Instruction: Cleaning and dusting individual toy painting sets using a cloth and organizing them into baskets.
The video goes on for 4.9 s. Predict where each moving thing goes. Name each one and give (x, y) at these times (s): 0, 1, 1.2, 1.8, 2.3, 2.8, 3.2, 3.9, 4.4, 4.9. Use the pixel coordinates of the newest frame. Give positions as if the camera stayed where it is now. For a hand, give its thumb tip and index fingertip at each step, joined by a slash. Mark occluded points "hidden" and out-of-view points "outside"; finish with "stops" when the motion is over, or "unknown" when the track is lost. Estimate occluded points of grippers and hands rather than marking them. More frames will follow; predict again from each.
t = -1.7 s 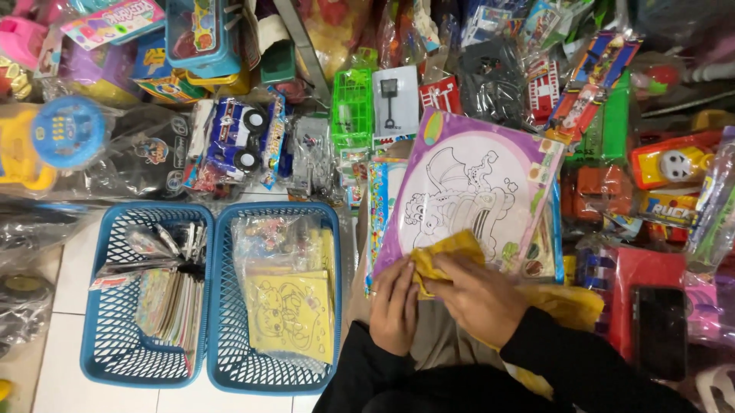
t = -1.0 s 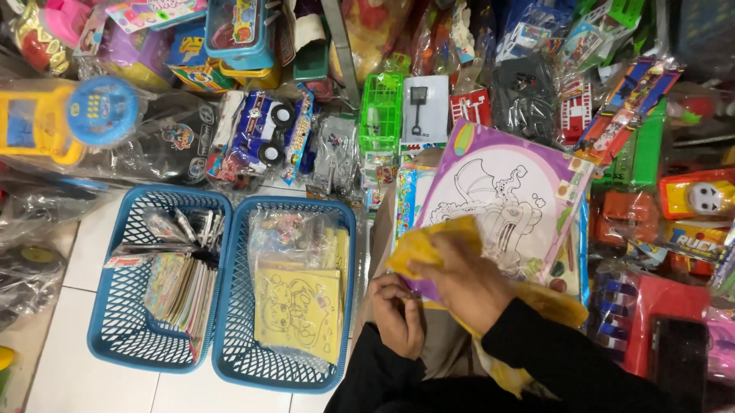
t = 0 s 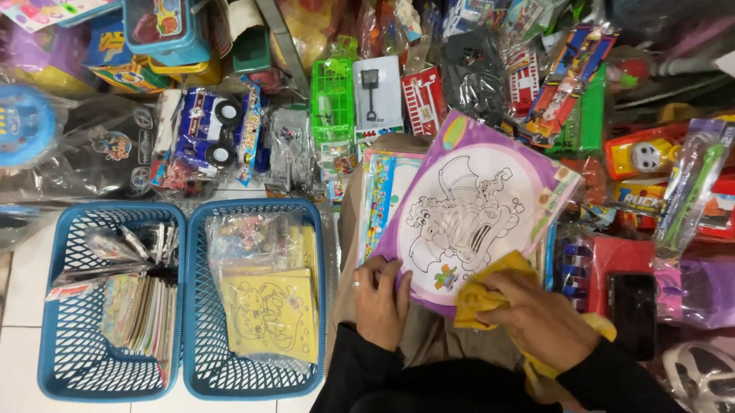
yellow cloth: (494, 289) (473, 137) (467, 136) (497, 183) (543, 214) (525, 226) (472, 202) (528, 236) (462, 194) (521, 185)
painting set with purple dragon side and yellow train side: (473, 218) (469, 244) (467, 241) (468, 237) (470, 237) (471, 235) (475, 234) (473, 237) (473, 233) (463, 234)
right hand: (509, 324)/(475, 310) (464, 171)/(442, 151) (455, 170)/(434, 149) (498, 207)/(482, 179) (548, 221)/(546, 200) (509, 266)/(493, 239) (476, 233)/(460, 202) (516, 264)/(507, 234) (460, 228)/(446, 195) (505, 202)/(506, 169)

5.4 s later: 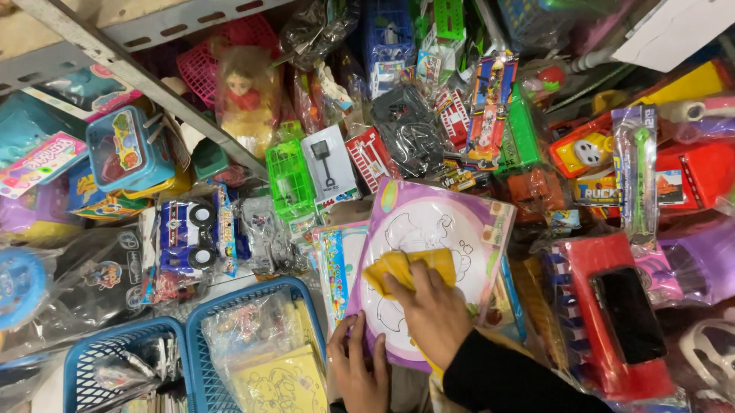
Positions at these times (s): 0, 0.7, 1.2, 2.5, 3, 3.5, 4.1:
yellow cloth: (408, 271) (398, 207) (489, 264) (404, 333) (488, 329) (542, 325) (493, 323)
painting set with purple dragon side and yellow train side: (431, 275) (423, 283) (421, 276) (427, 272) (448, 270) (481, 239) (414, 292)
left hand: (381, 336)/(359, 315) (381, 336)/(359, 315) (382, 335)/(361, 311) (331, 344)/(333, 340) (407, 244)/(377, 226) (424, 297)/(406, 295) (440, 351)/(443, 342)
right hand: (412, 302)/(391, 270) (399, 232)/(383, 204) (490, 265)/(483, 240) (414, 364)/(392, 355) (493, 308)/(485, 284) (543, 288)/(534, 268) (492, 314)/(483, 294)

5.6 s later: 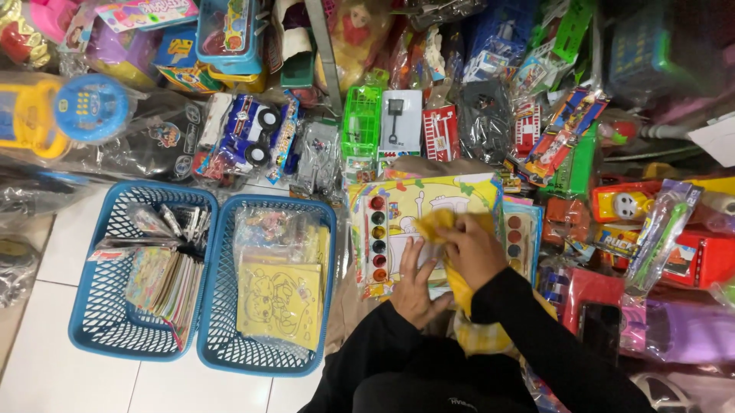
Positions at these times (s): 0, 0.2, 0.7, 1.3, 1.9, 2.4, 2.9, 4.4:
yellow cloth: (459, 247) (422, 204) (374, 261) (382, 223) (505, 285) (537, 264) (500, 224) (543, 296)
painting set with purple dragon side and yellow train side: (425, 235) (420, 239) (428, 240) (455, 246) (444, 253) (475, 247) (462, 252) (412, 275)
left hand: (448, 292)/(434, 258) (447, 296)/(426, 263) (327, 273)/(343, 257) (372, 269)/(371, 265) (366, 261)/(367, 260) (416, 217)/(412, 216) (423, 235)/(428, 235) (473, 259)/(485, 222)
right hand: (447, 246)/(437, 234) (421, 212)/(409, 200) (382, 286)/(364, 275) (384, 237)/(373, 218) (523, 248)/(531, 234) (537, 237)/(541, 201) (480, 227)/(480, 200) (582, 260)/(587, 239)

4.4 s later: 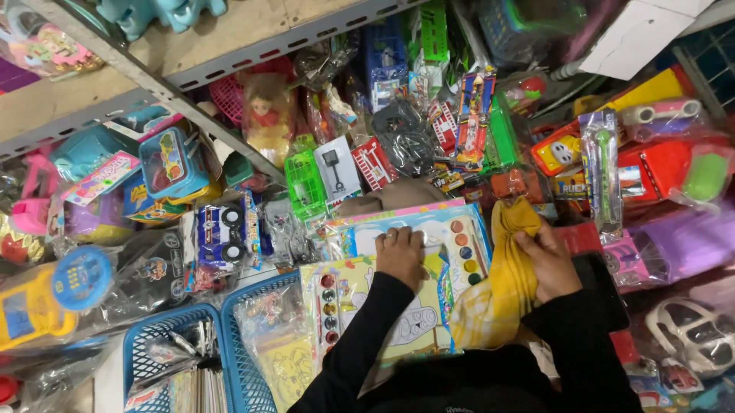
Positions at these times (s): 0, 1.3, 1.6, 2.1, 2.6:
yellow cloth: (502, 281) (460, 265) (475, 232) (455, 217) (454, 208)
painting set with purple dragon side and yellow train side: (377, 310) (375, 260) (378, 227) (373, 228) (370, 211)
left hand: (426, 273)/(420, 237) (297, 227)/(283, 236) (298, 224)/(286, 238) (300, 223)/(287, 235) (397, 213)/(390, 199)
right hand: (518, 236)/(515, 215) (470, 228)/(462, 203) (495, 203)/(488, 172) (453, 193)/(461, 153) (455, 214)/(464, 188)

